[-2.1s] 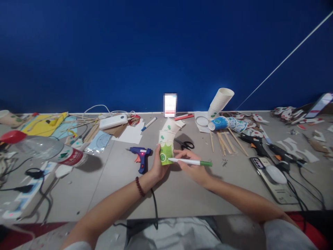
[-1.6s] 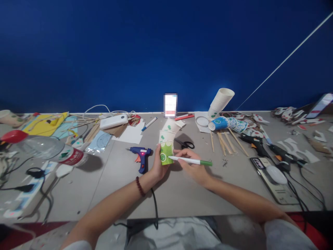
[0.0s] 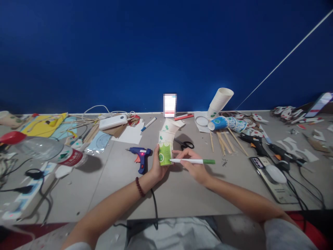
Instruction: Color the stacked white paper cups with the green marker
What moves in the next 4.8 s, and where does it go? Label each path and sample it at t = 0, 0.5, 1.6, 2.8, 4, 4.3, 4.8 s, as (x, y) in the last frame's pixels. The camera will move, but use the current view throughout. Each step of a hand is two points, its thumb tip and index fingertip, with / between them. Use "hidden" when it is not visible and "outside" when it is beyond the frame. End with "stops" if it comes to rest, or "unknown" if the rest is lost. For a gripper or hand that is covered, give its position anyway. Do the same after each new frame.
right hand: (178, 160)/(180, 161) (179, 162)/(181, 163) (183, 155)/(182, 155) (180, 153)/(180, 152) (177, 162)/(179, 162) (177, 163)/(179, 164) (177, 167)/(177, 169)

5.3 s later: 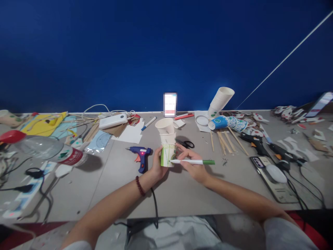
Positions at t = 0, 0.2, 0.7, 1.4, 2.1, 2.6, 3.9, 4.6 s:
green marker with white barrel: (193, 162) (193, 162) (191, 163) (192, 159) (194, 157) (194, 155) (194, 157) (193, 158)
right hand: (179, 161)/(180, 162) (178, 161)/(180, 163) (179, 164)/(180, 167) (178, 159)/(180, 161) (181, 154)/(182, 156) (182, 151)/(182, 152) (180, 155)/(181, 156) (179, 156)/(181, 157)

